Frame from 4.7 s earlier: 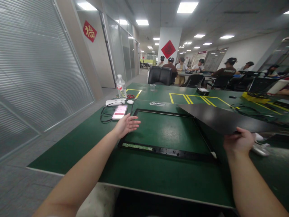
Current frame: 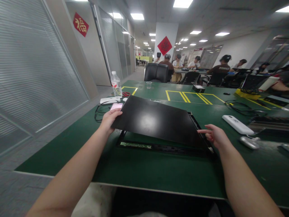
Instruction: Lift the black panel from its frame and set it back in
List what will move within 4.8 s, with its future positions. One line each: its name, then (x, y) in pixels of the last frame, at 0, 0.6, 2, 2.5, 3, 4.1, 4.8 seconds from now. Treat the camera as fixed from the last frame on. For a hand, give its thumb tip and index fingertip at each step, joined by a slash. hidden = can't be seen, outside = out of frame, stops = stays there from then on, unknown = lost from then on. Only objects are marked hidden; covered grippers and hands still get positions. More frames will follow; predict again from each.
flat black panel: (159, 121) (162, 123) (163, 125) (163, 125) (163, 126) (164, 126) (163, 128)
left hand: (123, 113)/(122, 110) (129, 117)/(128, 114) (132, 118)/(131, 116) (131, 120)/(132, 114) (131, 120)/(132, 114) (133, 119)/(133, 114) (133, 124)/(134, 122)
right hand: (204, 126)/(205, 126) (206, 127)/(207, 126) (203, 130)/(205, 132) stops

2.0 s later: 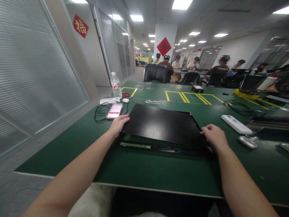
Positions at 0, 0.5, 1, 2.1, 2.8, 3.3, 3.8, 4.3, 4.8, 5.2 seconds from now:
left hand: (132, 119)/(130, 116) (131, 120)/(131, 114) (131, 120)/(131, 114) (132, 120)/(133, 115) (133, 124)/(133, 122) (132, 125)/(133, 124) (131, 125)/(132, 123) (131, 125)/(133, 122) (127, 127)/(122, 129) (125, 126)/(123, 130)

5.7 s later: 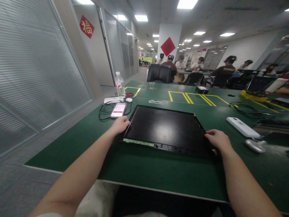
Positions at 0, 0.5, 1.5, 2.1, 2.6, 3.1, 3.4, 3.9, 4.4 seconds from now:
flat black panel: (166, 127) (166, 126) (165, 124) (165, 125) (160, 121) (163, 116) (168, 112) (194, 117) hidden
left hand: (128, 123)/(126, 124) (132, 119)/(129, 119) (138, 119)/(135, 116) (134, 120)/(134, 116) (131, 116)/(133, 109) (130, 116)/(132, 105) (125, 112)/(129, 103) (133, 120)/(131, 122) (125, 124)/(124, 120)
right hand: (205, 135)/(205, 135) (205, 135)/(205, 134) (205, 135)/(204, 134) (204, 134)/(203, 134) (200, 132)/(199, 132) (198, 125)/(197, 129) (215, 120)/(203, 117) (229, 124)/(220, 119) unknown

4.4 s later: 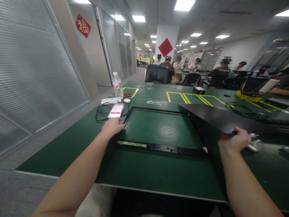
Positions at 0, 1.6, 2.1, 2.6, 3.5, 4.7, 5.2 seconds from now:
flat black panel: hidden hidden hidden hidden (173, 119) (160, 122) (161, 124)
left hand: (123, 125)/(122, 121) (126, 127)/(127, 125) (126, 127)/(127, 125) (127, 125)/(128, 124) (131, 117)/(135, 114) (128, 117)/(129, 111) (130, 119)/(131, 114)

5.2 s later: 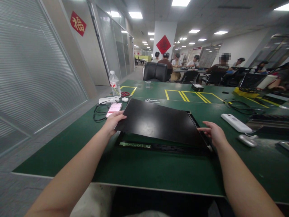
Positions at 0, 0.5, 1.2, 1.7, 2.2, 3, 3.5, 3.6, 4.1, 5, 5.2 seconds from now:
left hand: (128, 118)/(128, 113) (131, 121)/(130, 116) (131, 121)/(131, 117) (130, 120)/(130, 115) (127, 116)/(128, 111) (131, 121)/(132, 115) (131, 119)/(133, 115) stops
right hand: (205, 125)/(202, 122) (208, 124)/(204, 123) (204, 124)/(202, 124) (203, 124)/(202, 124) (205, 124)/(207, 124) (200, 128)/(200, 130) stops

